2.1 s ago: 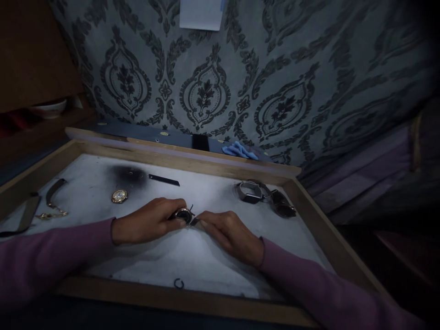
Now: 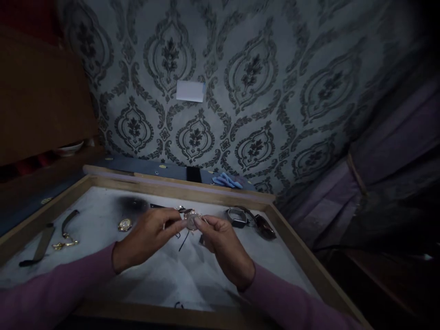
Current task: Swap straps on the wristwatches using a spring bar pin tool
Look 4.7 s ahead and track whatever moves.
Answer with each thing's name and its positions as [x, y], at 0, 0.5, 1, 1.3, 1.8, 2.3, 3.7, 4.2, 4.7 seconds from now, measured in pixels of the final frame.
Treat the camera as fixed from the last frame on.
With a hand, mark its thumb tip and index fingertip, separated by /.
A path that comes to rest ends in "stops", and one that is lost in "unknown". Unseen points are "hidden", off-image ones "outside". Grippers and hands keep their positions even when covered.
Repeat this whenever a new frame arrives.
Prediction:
round metal watch case: [191, 221] [173, 222] [175, 235] stops
short watch strap with buckle: [203, 238] [191, 207] [191, 243] [190, 242] [192, 247] stops
small silver spring bar pin tool: [205, 221] [194, 238] [195, 240] [191, 238] stops
left hand: [187, 219]/[180, 230] [187, 224]/[185, 231] [186, 244]/[183, 243] [187, 247]/[183, 247] [189, 247]/[182, 249] [188, 246]/[182, 248] [187, 244]/[183, 245] [188, 244]/[185, 243] [188, 243]/[186, 243]
right hand: [193, 217]/[190, 229] [186, 240]/[184, 243] [189, 241]/[187, 251] [191, 239]/[187, 246] [192, 239]/[187, 254] [191, 239]/[184, 249] [192, 239]/[185, 245] [192, 239]/[188, 248] [191, 239]/[189, 248]

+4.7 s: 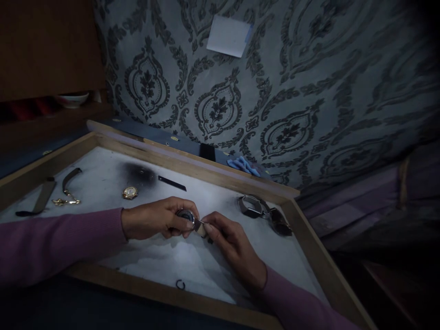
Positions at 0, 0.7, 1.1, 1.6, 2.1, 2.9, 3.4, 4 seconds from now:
left hand: [201, 229]/[198, 226] [201, 229]/[198, 226] [200, 230]/[196, 228] [199, 230]/[196, 227] [195, 229]/[195, 225] stops

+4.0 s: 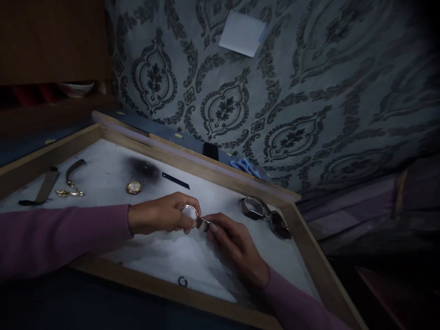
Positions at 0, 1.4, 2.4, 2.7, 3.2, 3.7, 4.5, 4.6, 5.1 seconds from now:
short watch strap with buckle: [203, 225] [200, 229] [202, 229] [202, 232] [206, 242] [206, 241] [212, 246] stops
long tan watch strap with dark end: hidden [216, 220] [216, 220] [216, 220] [216, 220] [216, 220] [216, 220] [216, 220] [215, 207]
small silver spring bar pin tool: [206, 220] [201, 224] [203, 223] [203, 224] [205, 232] [216, 232] [233, 232] [230, 227] [227, 211]
left hand: [201, 227]/[199, 224] [198, 231]/[195, 229] [200, 228]/[194, 222] [197, 230]/[192, 225] [192, 236]/[191, 226] [195, 234]/[191, 225] [195, 228]/[191, 220] [195, 229]/[192, 220] [194, 224]/[192, 217]
right hand: [210, 223]/[199, 225] [206, 226]/[197, 238] [206, 226]/[207, 237] [206, 228]/[207, 241] [209, 238]/[211, 250] [212, 235]/[206, 232] [232, 236]/[237, 249] [231, 232]/[234, 244] [229, 213]/[231, 224]

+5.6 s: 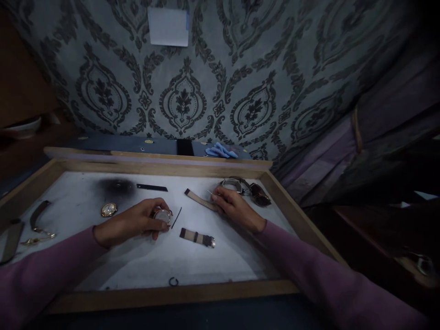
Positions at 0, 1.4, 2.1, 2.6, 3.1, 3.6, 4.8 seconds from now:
round metal watch case: [163, 216] [164, 199] [171, 194] [168, 192] [180, 187] [178, 191] [179, 213]
left hand: [171, 227]/[168, 218] [178, 205]/[169, 209] [183, 194]/[177, 204] [185, 198]/[174, 199] [188, 196]/[183, 195] [194, 201]/[183, 200] [191, 220]/[180, 224]
right hand: [211, 195]/[217, 205] [206, 192]/[211, 203] [200, 192]/[199, 197] [199, 196]/[199, 200] [200, 197]/[197, 199] [199, 197]/[200, 205] [200, 200]/[207, 210]

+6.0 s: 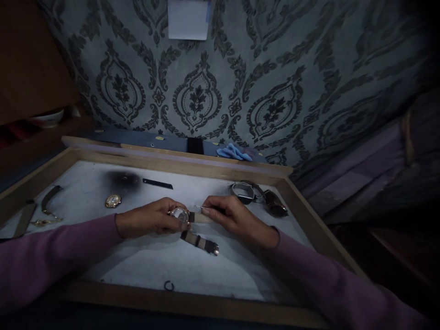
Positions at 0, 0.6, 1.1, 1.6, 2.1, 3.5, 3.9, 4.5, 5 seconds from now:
small silver spring bar pin tool: [199, 207] [199, 208] [198, 212] [195, 215] [196, 218] hidden hidden [195, 217] hidden
left hand: [194, 228]/[182, 227] [192, 228]/[184, 229] [193, 225]/[181, 225] [190, 224]/[179, 226] [190, 226]/[180, 228] [193, 225]/[179, 226] [198, 225]/[179, 225] [193, 223]/[179, 224] [195, 219]/[180, 223]
right hand: [202, 209]/[207, 220] [201, 211]/[207, 221] [200, 212]/[203, 222] [198, 217]/[195, 227] [193, 223]/[192, 233] [195, 219]/[196, 234] [195, 219]/[196, 233] [195, 219]/[192, 224] [195, 214]/[196, 218]

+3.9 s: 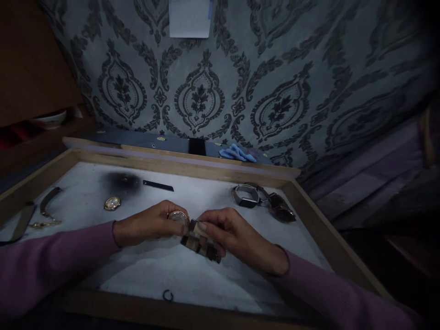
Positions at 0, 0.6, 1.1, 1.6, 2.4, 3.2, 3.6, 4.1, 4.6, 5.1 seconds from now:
long tan watch strap with dark end: [199, 229] [199, 231] [199, 227] [199, 228] [199, 228] [199, 228] [198, 228] [199, 227] [203, 220] [204, 219]
small silver spring bar pin tool: hidden [195, 222] hidden hidden hidden hidden hidden hidden [205, 210] [205, 209]
left hand: [198, 231]/[178, 231] [193, 229]/[178, 230] [195, 225]/[180, 228] [192, 226]/[179, 228] [192, 226]/[180, 227] [190, 226]/[180, 228] [191, 226]/[179, 229] [191, 226]/[180, 229] [191, 224]/[189, 225] [194, 221]/[190, 226]
right hand: [195, 224]/[196, 239] [195, 224]/[192, 229] [196, 219]/[196, 223] [194, 218]/[192, 223] [193, 219]/[190, 223] [194, 220]/[190, 225] [194, 220]/[190, 221] [194, 219]/[190, 221] [199, 212]/[194, 212] [199, 211]/[195, 211]

